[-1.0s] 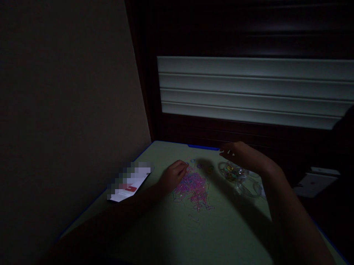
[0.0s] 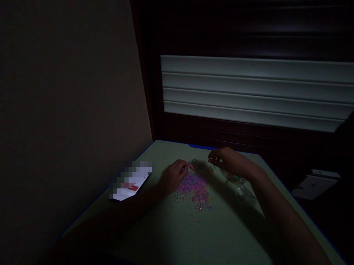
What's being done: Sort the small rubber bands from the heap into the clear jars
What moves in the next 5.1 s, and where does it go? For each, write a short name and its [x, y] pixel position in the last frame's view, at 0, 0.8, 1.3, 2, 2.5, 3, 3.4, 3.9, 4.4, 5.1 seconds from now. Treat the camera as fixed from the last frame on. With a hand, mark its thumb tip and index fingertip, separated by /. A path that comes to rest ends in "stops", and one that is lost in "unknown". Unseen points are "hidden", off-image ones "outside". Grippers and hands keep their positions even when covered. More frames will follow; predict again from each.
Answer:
pink rubber band: [190, 166] [193, 168] [197, 166] [239, 156] hidden hidden hidden hidden hidden hidden
pale blue rubber band: [188, 163] [188, 163] [188, 163] [188, 163] [188, 163] [188, 163] [188, 163] [189, 161] [190, 159] [206, 154]
left hand: [187, 168]/[191, 167] [188, 171]/[191, 169] [189, 173]/[192, 172] [188, 172]/[190, 172] [186, 167]/[188, 167] [188, 155]/[189, 155] [187, 160]/[187, 161] unknown
right hand: [212, 161]/[209, 163] [193, 170]/[192, 170] [199, 167]/[197, 168] [243, 155]/[239, 158] [243, 159]/[239, 161] [235, 157]/[230, 157] [231, 157]/[228, 157] [229, 158]/[227, 157] [222, 156]/[219, 156] [214, 155]/[212, 156]

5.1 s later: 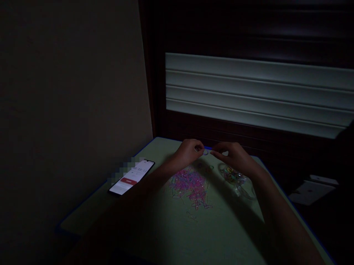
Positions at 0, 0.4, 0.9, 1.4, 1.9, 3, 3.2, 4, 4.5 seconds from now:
pale blue rubber band: [206, 152] [209, 153] [211, 154] [225, 155] [241, 158] hidden hidden hidden hidden
left hand: [204, 150]/[206, 151] [207, 152]/[210, 152] [208, 154]/[211, 154] [207, 156]/[210, 157] [207, 155]/[210, 157] [187, 154]/[190, 156] [180, 157]/[183, 159] [180, 162]/[182, 163] [181, 161]/[182, 163]
right hand: [214, 154]/[212, 155] [214, 154]/[210, 155] [217, 154]/[212, 155] [230, 154]/[227, 156] [245, 155]/[243, 158] [236, 157]/[234, 156] [233, 153]/[232, 154] [231, 151]/[229, 152] [230, 152]/[228, 153]

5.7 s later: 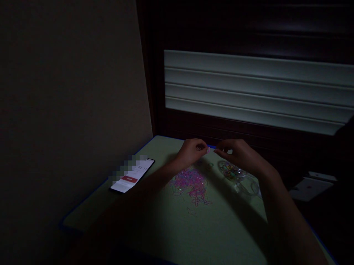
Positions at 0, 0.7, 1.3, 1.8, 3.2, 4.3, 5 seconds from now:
light pink rubber band: [210, 149] [213, 154] [214, 154] [216, 155] [240, 157] hidden hidden
left hand: [208, 150]/[209, 149] [212, 152]/[214, 153] [212, 153]/[215, 155] [212, 154]/[215, 155] [209, 152]/[211, 153] [204, 150]/[206, 150] [190, 156]/[191, 158]
right hand: [217, 152]/[216, 153] [216, 153]/[215, 154] [218, 155]/[216, 157] [220, 155]/[218, 156] [242, 156]/[241, 158] [237, 156]/[234, 158] [235, 157]/[233, 159]

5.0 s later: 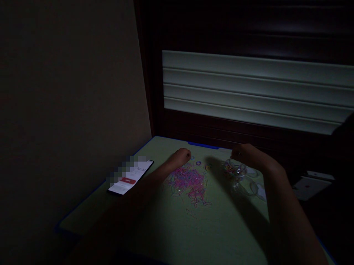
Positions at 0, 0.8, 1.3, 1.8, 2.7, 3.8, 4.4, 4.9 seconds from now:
teal rubber band: [192, 158] [192, 159] [191, 159] [190, 158] [213, 156] [216, 162] [218, 162] [229, 156]
left hand: [189, 157]/[190, 159] [192, 159]/[191, 162] [190, 159]/[190, 161] [190, 156]/[191, 158] [210, 159]/[212, 159] [215, 164]/[216, 164] stops
right hand: [234, 157]/[233, 159] [234, 157]/[232, 159] [233, 155]/[232, 158] [231, 155]/[229, 158] [225, 156]/[220, 156] [223, 163]/[219, 164] [224, 161]/[221, 163] [234, 156]/[233, 160]

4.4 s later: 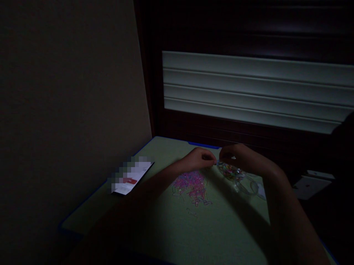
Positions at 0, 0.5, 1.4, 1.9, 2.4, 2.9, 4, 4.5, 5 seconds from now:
teal rubber band: [218, 162] [230, 156] [240, 156] hidden hidden hidden hidden hidden hidden
yellow rubber band: [208, 167] [208, 167] [208, 167] [208, 167] [208, 167] [208, 168] [209, 168] [207, 164] [200, 157]
left hand: [217, 163]/[217, 164] [216, 163]/[216, 164] [214, 163]/[215, 164] [213, 163]/[214, 164] [208, 167]/[210, 169] [211, 169]/[209, 171] [210, 169]/[211, 170] [205, 164]/[205, 164] [199, 157]/[198, 156]
right hand: [224, 161]/[222, 163] [235, 156]/[233, 159] [242, 155]/[239, 157] [247, 155]/[241, 158] [245, 155]/[239, 157] [242, 155]/[238, 156] [233, 155]/[229, 157] [215, 154]/[211, 152] [204, 155]/[202, 154]

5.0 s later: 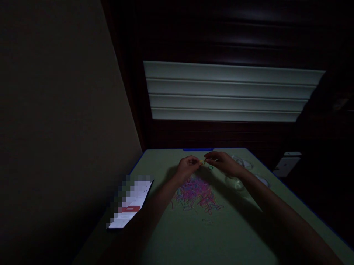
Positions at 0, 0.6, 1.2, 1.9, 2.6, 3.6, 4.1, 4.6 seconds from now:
yellow rubber band: [202, 163] [201, 159] [205, 159] [234, 155] hidden hidden hidden hidden
right hand: [207, 161]/[203, 159] [202, 160]/[202, 162] [206, 160]/[206, 161] [236, 155]/[234, 157] [240, 156]/[238, 157] [240, 155]/[238, 158] stops

